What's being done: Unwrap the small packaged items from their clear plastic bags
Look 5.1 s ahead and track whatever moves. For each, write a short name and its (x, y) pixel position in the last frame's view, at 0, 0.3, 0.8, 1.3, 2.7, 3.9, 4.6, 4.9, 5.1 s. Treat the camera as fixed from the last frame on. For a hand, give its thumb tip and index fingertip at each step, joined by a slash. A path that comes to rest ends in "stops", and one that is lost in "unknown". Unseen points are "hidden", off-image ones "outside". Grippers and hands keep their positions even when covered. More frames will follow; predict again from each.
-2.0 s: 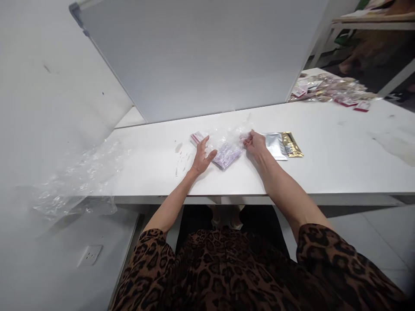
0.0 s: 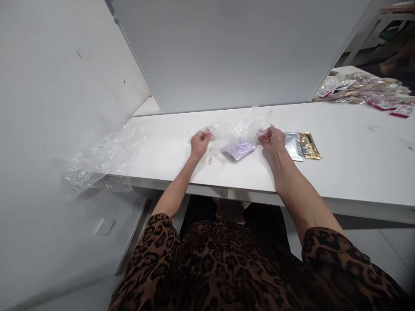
purple packets: (239, 149) (239, 149) (239, 149) (236, 147) (247, 142) (251, 139) (247, 148) (248, 154) (239, 153)
crinkled clear plastic bag: (237, 131) (226, 141) (231, 139) (225, 146) (233, 160) (230, 172) (233, 165) (217, 166) (212, 167)
left hand: (209, 136)/(210, 136) (181, 151)/(179, 151) (197, 141)/(199, 134) (225, 144)/(223, 148) unknown
right hand: (269, 126)/(270, 128) (269, 127)/(271, 128) (268, 122)/(270, 127) (262, 128)/(268, 125) (248, 128)/(248, 133) (249, 133)/(254, 133) (246, 140)/(254, 134) unknown

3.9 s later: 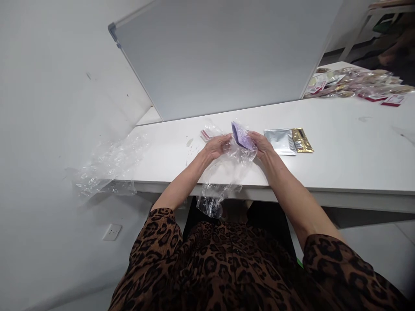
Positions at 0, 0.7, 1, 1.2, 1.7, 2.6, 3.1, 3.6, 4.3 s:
purple packets: (243, 137) (241, 146) (242, 152) (234, 152) (257, 150) (257, 150) (257, 150) (257, 150) (252, 145)
crinkled clear plastic bag: (224, 168) (221, 160) (207, 162) (202, 163) (188, 169) (42, 168) (105, 162) (112, 161) (112, 161)

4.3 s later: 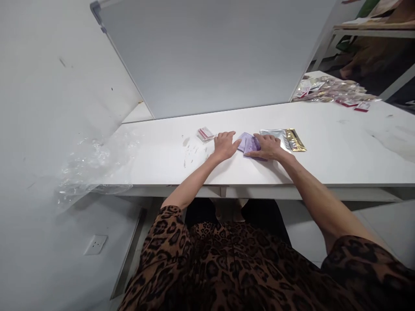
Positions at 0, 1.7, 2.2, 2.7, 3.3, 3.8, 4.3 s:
purple packets: (249, 144) hidden (303, 79) hidden hidden hidden hidden
silver foil pouch: (277, 138) (277, 138) (277, 138) (277, 138) (261, 142) (280, 119) (268, 124)
gold foil pouch: (295, 140) (295, 140) (295, 140) (281, 147) (260, 158) (276, 141) (264, 146)
left hand: (238, 140)/(234, 134) (256, 145)/(256, 143) (255, 146)/(257, 144) (255, 143)/(257, 142) (262, 150)/(261, 143) (244, 132)/(245, 130) (254, 140)/(253, 134)

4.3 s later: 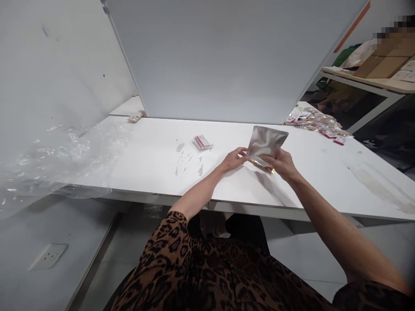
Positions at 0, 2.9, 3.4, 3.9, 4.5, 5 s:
red and white packets: (202, 143) (202, 143) (201, 141) (234, 140) (238, 145) (243, 146)
translucent plastic bag: (203, 143) (203, 143) (201, 142) (234, 140) (237, 143) (239, 138)
left hand: (250, 157)/(249, 150) (253, 156)/(253, 152) (247, 147)/(248, 140) (234, 138)/(233, 133) (238, 138)/(230, 136) unknown
right hand: (258, 156)/(261, 154) (261, 134)/(265, 134) (196, 146)/(203, 135) (235, 133)/(233, 138) (244, 137)/(240, 137) (248, 136)/(246, 139)

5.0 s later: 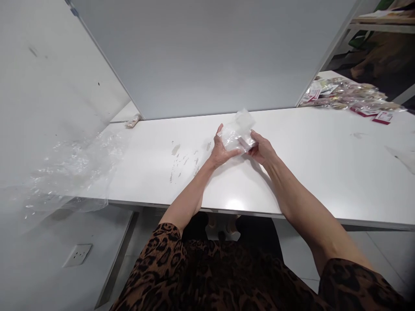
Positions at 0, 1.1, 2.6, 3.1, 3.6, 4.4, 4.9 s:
red and white packets: (244, 142) (230, 143) (242, 146) (235, 147) (254, 138) (248, 149) (234, 144)
translucent plastic bag: (237, 133) (219, 135) (250, 138) (237, 139) (252, 140) (242, 145) (228, 155)
right hand: (249, 130)/(247, 133) (246, 132)/(246, 121) (261, 128)/(265, 119) (249, 132)/(254, 127) (266, 123)/(271, 123) (250, 135)/(256, 134) (240, 147)/(243, 141)

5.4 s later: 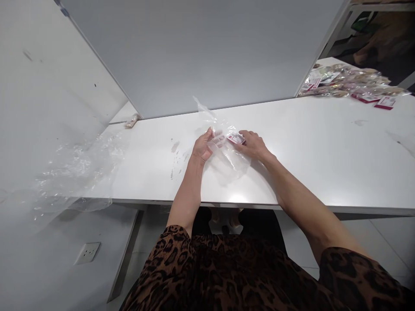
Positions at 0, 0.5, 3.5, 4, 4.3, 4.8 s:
red and white packets: (236, 138) (260, 130) hidden (263, 133) stops
translucent plastic bag: (222, 147) (219, 143) (78, 172) stops
long beige wrapped packet: (132, 122) (132, 122) (136, 126) (191, 138) (226, 127) (232, 132)
left hand: (214, 124)/(212, 135) (207, 141)/(196, 136) (137, 128)/(132, 130) (186, 147)/(183, 146) (212, 130)/(215, 138) (222, 135)/(221, 132)
right hand: (235, 146)/(237, 135) (254, 131)/(257, 129) unknown

